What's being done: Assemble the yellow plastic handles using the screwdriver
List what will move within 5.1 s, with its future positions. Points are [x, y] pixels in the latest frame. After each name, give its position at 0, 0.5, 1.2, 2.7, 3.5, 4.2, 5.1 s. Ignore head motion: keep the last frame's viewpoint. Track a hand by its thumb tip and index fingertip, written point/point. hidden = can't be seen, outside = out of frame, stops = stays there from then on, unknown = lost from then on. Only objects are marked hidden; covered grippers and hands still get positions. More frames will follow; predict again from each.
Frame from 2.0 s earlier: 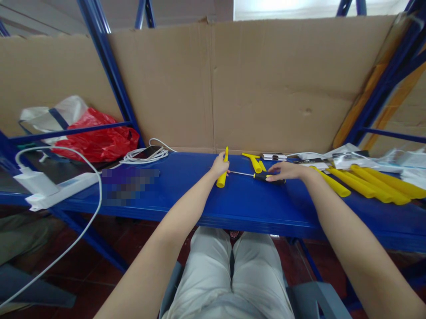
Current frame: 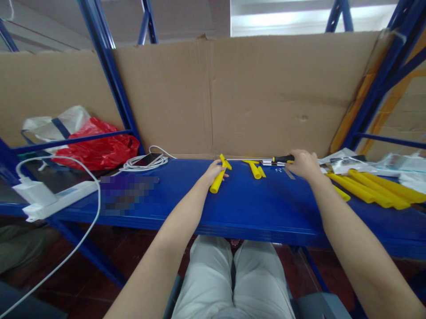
right hand: [287, 162]/[285, 158] [288, 163]/[289, 158] [285, 167]/[286, 160] [282, 171]/[283, 163] [281, 170]/[281, 166] [280, 171]/[280, 167] [282, 173]/[281, 168]

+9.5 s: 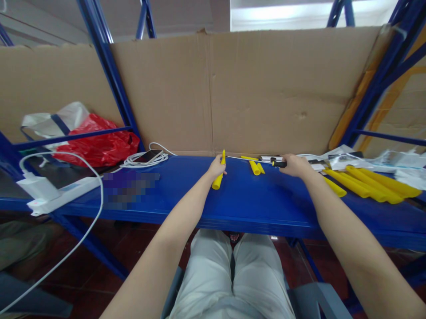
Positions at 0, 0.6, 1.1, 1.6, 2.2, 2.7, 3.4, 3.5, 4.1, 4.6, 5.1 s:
yellow plastic handle: [220, 173] [220, 173] [220, 173] [220, 173] [220, 173] [220, 172] [234, 170] [238, 171] stops
black and yellow screwdriver: [272, 163] [272, 163] [272, 163] [272, 164] [273, 164] [272, 171] [257, 178] stops
left hand: [224, 164]/[224, 155] [224, 164]/[224, 155] [225, 165]/[224, 155] [225, 165]/[224, 156] [225, 165]/[224, 155] [225, 165]/[225, 155] [240, 169]/[247, 158] [242, 170]/[252, 160] [244, 170]/[253, 159] [247, 170]/[254, 159] [244, 168]/[250, 154]
right hand: [279, 167]/[281, 163] [280, 167]/[281, 163] [280, 168]/[281, 166] [281, 169]/[279, 165] [282, 168]/[281, 163] [282, 173]/[280, 169] [260, 179]/[258, 175] [256, 170]/[255, 168] [251, 160]/[256, 166] [253, 161]/[257, 163] [258, 160]/[261, 162]

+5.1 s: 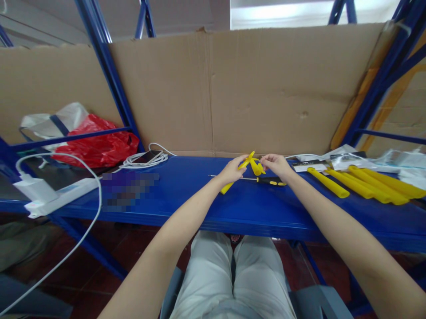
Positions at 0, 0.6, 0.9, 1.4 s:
right hand: [258, 160]/[261, 162] [286, 171]/[285, 172] [285, 171]/[283, 172] [283, 170]/[281, 170]

